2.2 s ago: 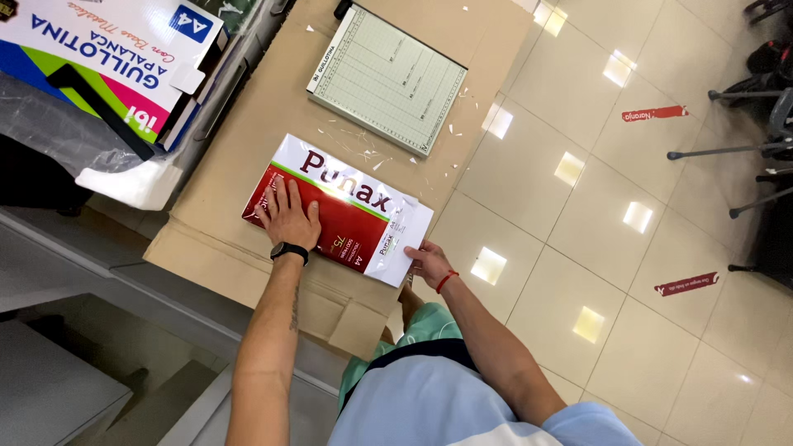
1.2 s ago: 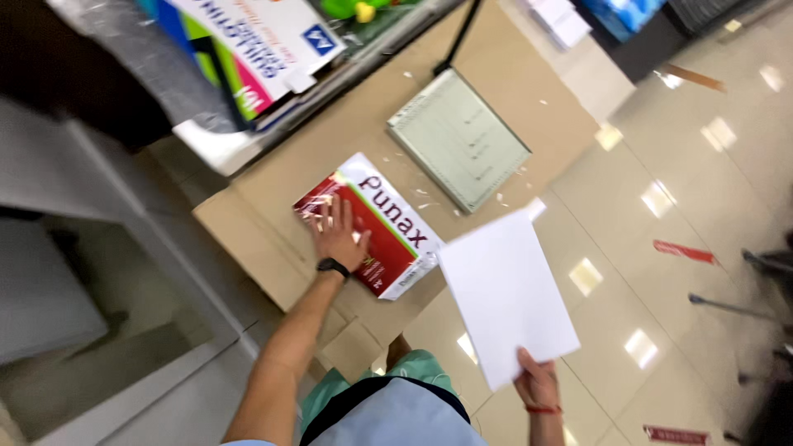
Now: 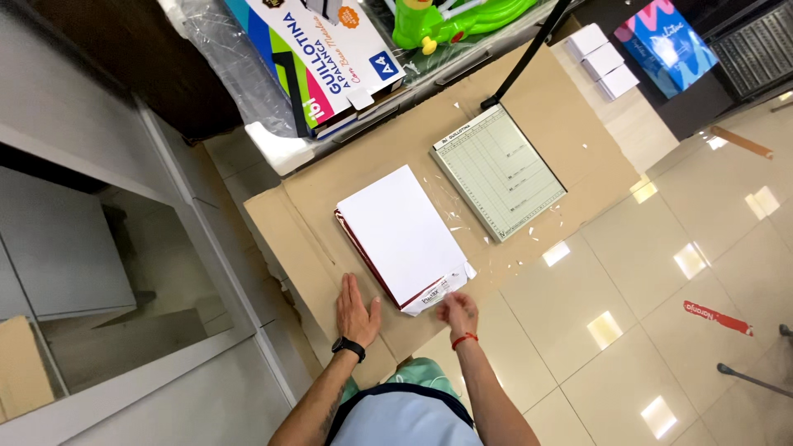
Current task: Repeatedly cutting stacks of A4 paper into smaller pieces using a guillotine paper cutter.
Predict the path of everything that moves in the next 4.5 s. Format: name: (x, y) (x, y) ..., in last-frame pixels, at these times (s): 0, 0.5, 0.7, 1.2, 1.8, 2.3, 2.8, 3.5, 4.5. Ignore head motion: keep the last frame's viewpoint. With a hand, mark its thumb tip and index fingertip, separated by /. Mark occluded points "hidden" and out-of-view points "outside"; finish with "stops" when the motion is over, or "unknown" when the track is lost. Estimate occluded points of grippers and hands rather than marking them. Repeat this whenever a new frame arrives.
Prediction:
white A4 paper sheets: hidden hidden hidden hidden hidden hidden hidden (446, 301) (513, 358)
left hand: (378, 297)/(354, 270) (375, 224)/(351, 197) (384, 208)/(364, 175) (394, 214)/(368, 183) (391, 212)/(367, 184) (391, 212)/(367, 182) (390, 212)/(364, 181) (392, 214)/(366, 181) (396, 213)/(368, 181)
right hand: (444, 292)/(449, 291) (433, 297)/(437, 292) (435, 293)/(436, 297) (434, 303)/(434, 287) (427, 294)/(433, 283) (425, 292)/(433, 287) (424, 289)/(432, 286) (442, 297)/(448, 301) (534, 397)/(534, 386)

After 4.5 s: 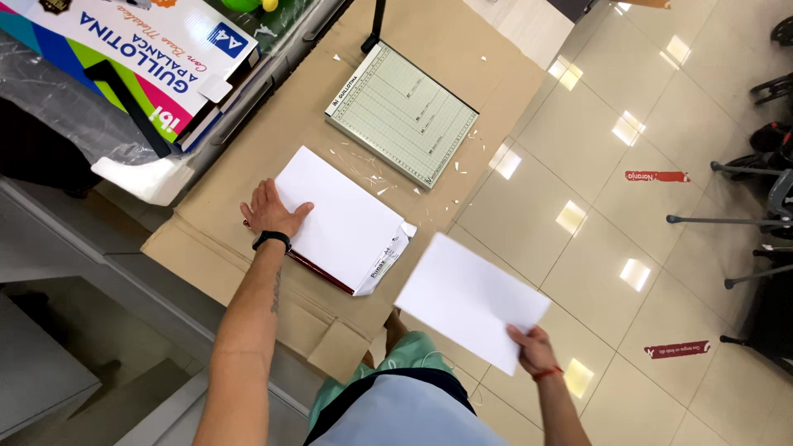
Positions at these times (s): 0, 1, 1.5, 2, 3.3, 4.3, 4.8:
white A4 paper sheets: (472, 302) (319, 227) (318, 224) (328, 227) (325, 212) stops
left hand: (312, 204)/(270, 180) (280, 321)/(260, 314) (294, 292)/(266, 280) (324, 246)/(295, 250) (342, 292)/(326, 291) (365, 289)/(346, 282) (365, 288)/(349, 281)
right hand: (504, 327)/(502, 316) (353, 248)/(363, 237) (389, 251)/(395, 244) (355, 192)/(351, 176) (380, 250)/(358, 243) (374, 254)/(353, 246) (375, 257)/(354, 245)

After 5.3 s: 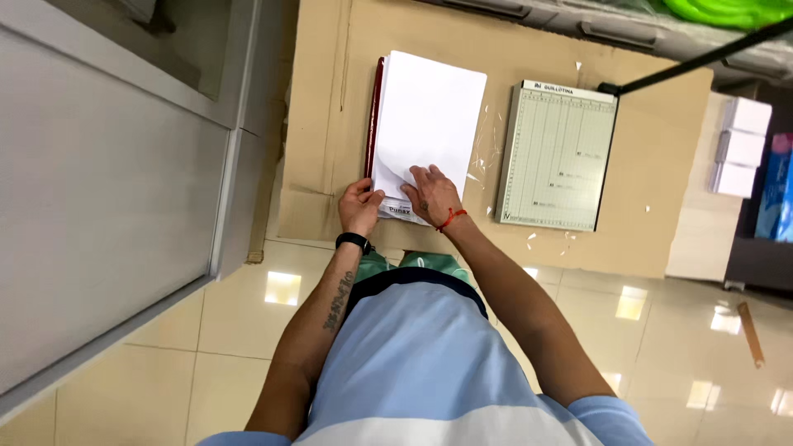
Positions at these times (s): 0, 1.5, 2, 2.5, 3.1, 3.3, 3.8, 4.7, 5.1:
white A4 paper sheets: (429, 128) (423, 131) (429, 133) (537, 214) (630, 177) (625, 170) (623, 169) (614, 163) (615, 161)
left hand: (381, 190)/(368, 181) (393, 182)/(379, 166) (396, 183)/(398, 156) (475, 197)/(488, 154) (582, 177)/(591, 171) (587, 175)/(590, 164) (592, 174)/(581, 172) (589, 162)/(600, 134) (590, 160)/(601, 132)
right hand: (403, 188)/(408, 172) (405, 195)/(414, 171) (424, 186)/(421, 177) (606, 242)/(605, 234) (716, 187)/(722, 179) (699, 172)/(706, 161) (692, 159)/(698, 149) (655, 153)/(655, 152) (653, 152)/(653, 150)

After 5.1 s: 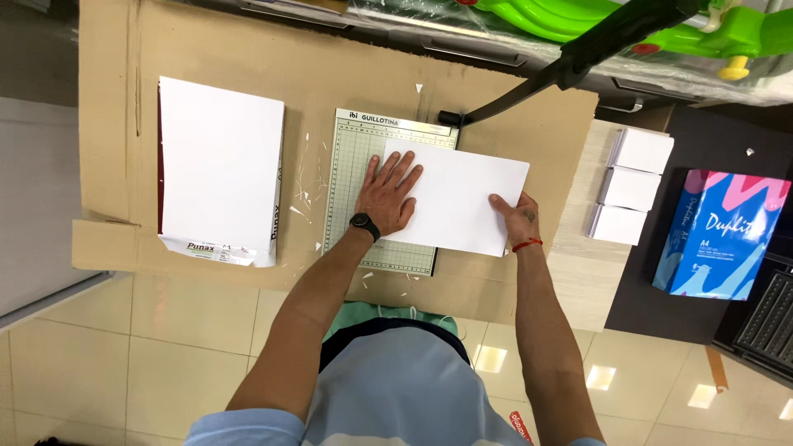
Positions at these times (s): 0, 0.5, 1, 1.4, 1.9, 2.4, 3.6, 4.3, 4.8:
white A4 paper sheets: (451, 198) (452, 200) (427, 202) (380, 185) (393, 188) (406, 180) (411, 192) (469, 201) (462, 189)
left hand: (413, 198)/(424, 167) (417, 200)/(428, 167) (369, 200)/(366, 189) (328, 183)/(325, 176) (326, 164)/(328, 155) (372, 184)/(370, 148) (379, 190)/(384, 182) (370, 172)/(362, 146) (424, 204)/(430, 175)
right hand: (484, 193)/(493, 189) (490, 201)/(498, 196) (486, 216)/(490, 207) (440, 199)/(442, 187) (458, 199)/(468, 187) (437, 195)/(433, 186) (417, 199)/(417, 187) (467, 220)/(484, 219) (457, 206)/(467, 217)

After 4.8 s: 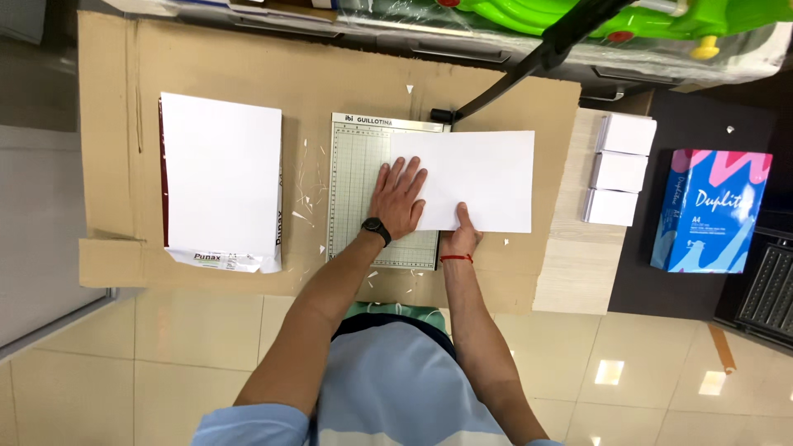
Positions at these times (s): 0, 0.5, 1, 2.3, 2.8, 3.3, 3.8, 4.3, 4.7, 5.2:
black guillotine cutter lever: (539, 58) (539, 58) (539, 58) (539, 58) (539, 58) (539, 58) (539, 58) (539, 58) (539, 58) (558, 87)
left hand: (425, 198)/(429, 169) (423, 202)/(420, 174) (423, 199)/(418, 162) (425, 197)/(418, 156) (433, 197)/(418, 154) (434, 195)/(420, 151) (435, 196)/(421, 151) (437, 197)/(422, 151) (436, 200)/(426, 154) (437, 197)/(438, 157)
right hand: (457, 198)/(468, 209) (455, 212)/(461, 213) (452, 214)/(463, 213) (452, 209)/(462, 209) (452, 210)/(459, 213) (454, 208)/(460, 214) (454, 207)/(462, 209) (456, 208)/(460, 210) (464, 229)/(464, 229) (543, 66)/outside

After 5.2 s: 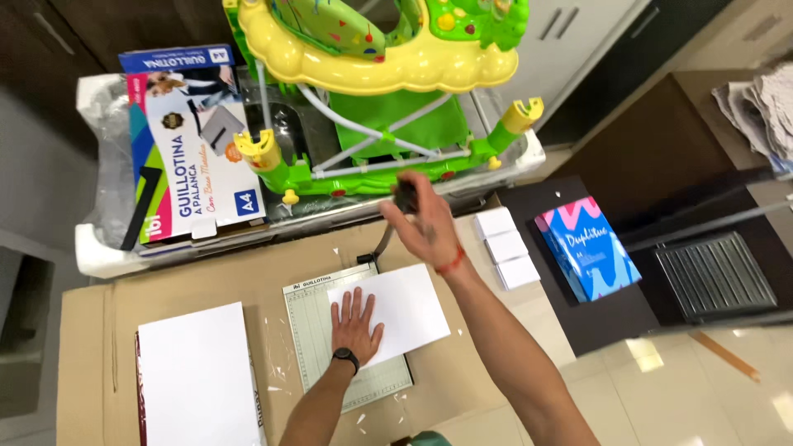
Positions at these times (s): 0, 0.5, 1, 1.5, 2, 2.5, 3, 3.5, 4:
white A4 paper sheets: (390, 315) (391, 313) (389, 311) (360, 320) (362, 321) (365, 325) (365, 324) (404, 319) (415, 306)
black guillotine cutter lever: (396, 218) (407, 332) (403, 331) (401, 334) (400, 337) (401, 266) (392, 214) stops
left hand: (383, 324)/(371, 293) (384, 329)/(375, 296) (387, 324)/(381, 295) (387, 330)/(380, 298) (386, 331)/(380, 296) (387, 325)/(374, 291) (390, 325)/(363, 286) (419, 318)/(397, 292) (387, 388)/(364, 362)
right hand: (377, 212)/(397, 172) (425, 406)/(432, 405) (418, 427)/(420, 424) (415, 426)/(416, 423) (415, 427)/(419, 425) (419, 276)/(399, 296) (400, 246)/(395, 264) (427, 320)/(427, 324) (450, 305)/(457, 312)

